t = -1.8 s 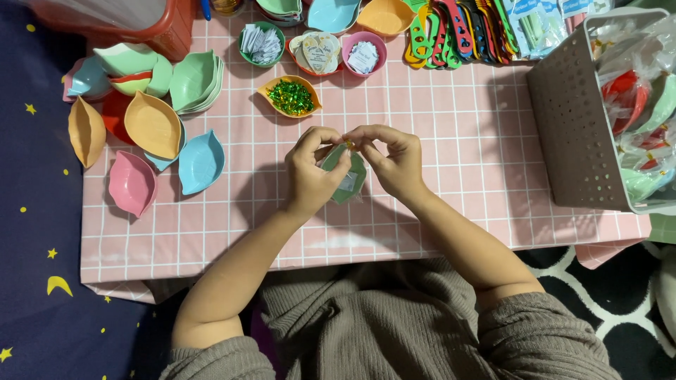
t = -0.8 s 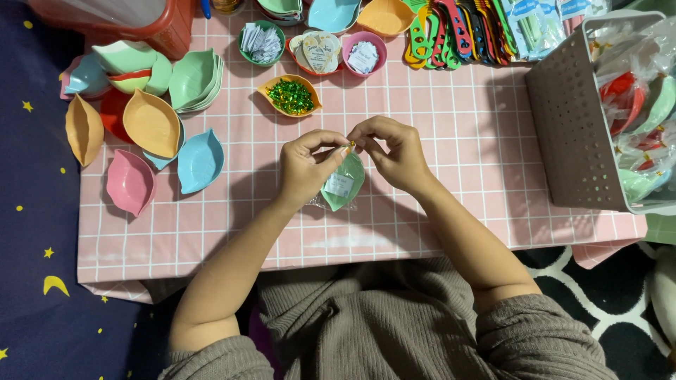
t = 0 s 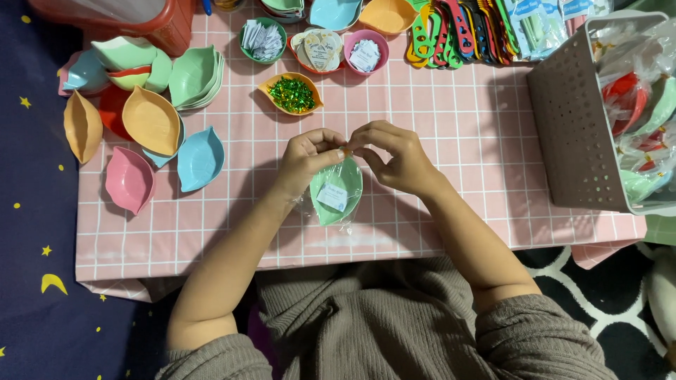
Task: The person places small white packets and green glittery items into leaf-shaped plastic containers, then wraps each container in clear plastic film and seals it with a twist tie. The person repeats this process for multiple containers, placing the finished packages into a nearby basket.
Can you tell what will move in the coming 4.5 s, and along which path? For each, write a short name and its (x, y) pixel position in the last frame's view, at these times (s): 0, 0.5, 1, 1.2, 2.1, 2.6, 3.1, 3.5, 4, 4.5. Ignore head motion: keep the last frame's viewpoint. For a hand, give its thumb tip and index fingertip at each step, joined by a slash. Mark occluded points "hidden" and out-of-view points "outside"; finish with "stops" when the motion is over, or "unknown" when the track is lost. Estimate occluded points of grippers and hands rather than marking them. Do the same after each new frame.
left hand: (347, 154)/(346, 141) (363, 162)/(346, 140) (351, 157)/(344, 148) (351, 158)/(345, 150) (348, 161)/(352, 157) (357, 164)/(357, 156) (357, 155)/(357, 148) (358, 152)/(357, 149) (358, 158)/(359, 150) (354, 157)/(359, 149)

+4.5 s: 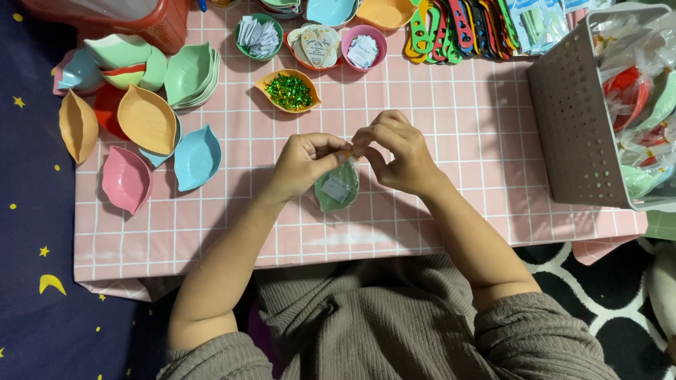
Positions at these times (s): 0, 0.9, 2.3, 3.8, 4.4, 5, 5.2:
green leaf-shaped dish in clear plastic wrap: (337, 186) (340, 185) (339, 177) (352, 179) (340, 178) (342, 167) (358, 153)
left hand: (352, 155)/(357, 146) (348, 150)/(351, 145) (343, 145)/(348, 143) (351, 140)/(349, 133) (344, 140)/(345, 138) (338, 126)/(338, 125) (334, 126)/(339, 118)
right hand: (357, 145)/(351, 143) (354, 142)/(349, 137) (353, 132)/(358, 139) (352, 131)/(356, 112) (351, 137)/(362, 128) (342, 154)/(345, 126) (364, 139)/(364, 108)

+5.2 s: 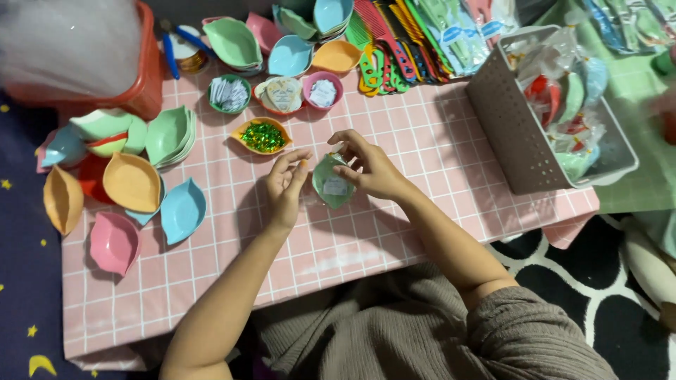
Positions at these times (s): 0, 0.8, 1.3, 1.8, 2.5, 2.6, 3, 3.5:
green leaf-shaped dish in clear plastic wrap: (333, 182) (657, 107) (620, 120) (608, 119) stops
left hand: (306, 161)/(310, 153) (315, 169)/(320, 165) (316, 169)/(322, 167) (318, 171)/(325, 168) (323, 179)/(320, 170) (313, 174)/(311, 165) (234, 139)/(238, 130) (67, 72)/(29, 82)
right hand: (335, 169)/(331, 141) outside (639, 111)/(642, 91) (602, 120)/(655, 80) (377, 137)/(377, 112) (353, 152)/(348, 120) (331, 163)/(338, 128) (333, 161)/(337, 128)

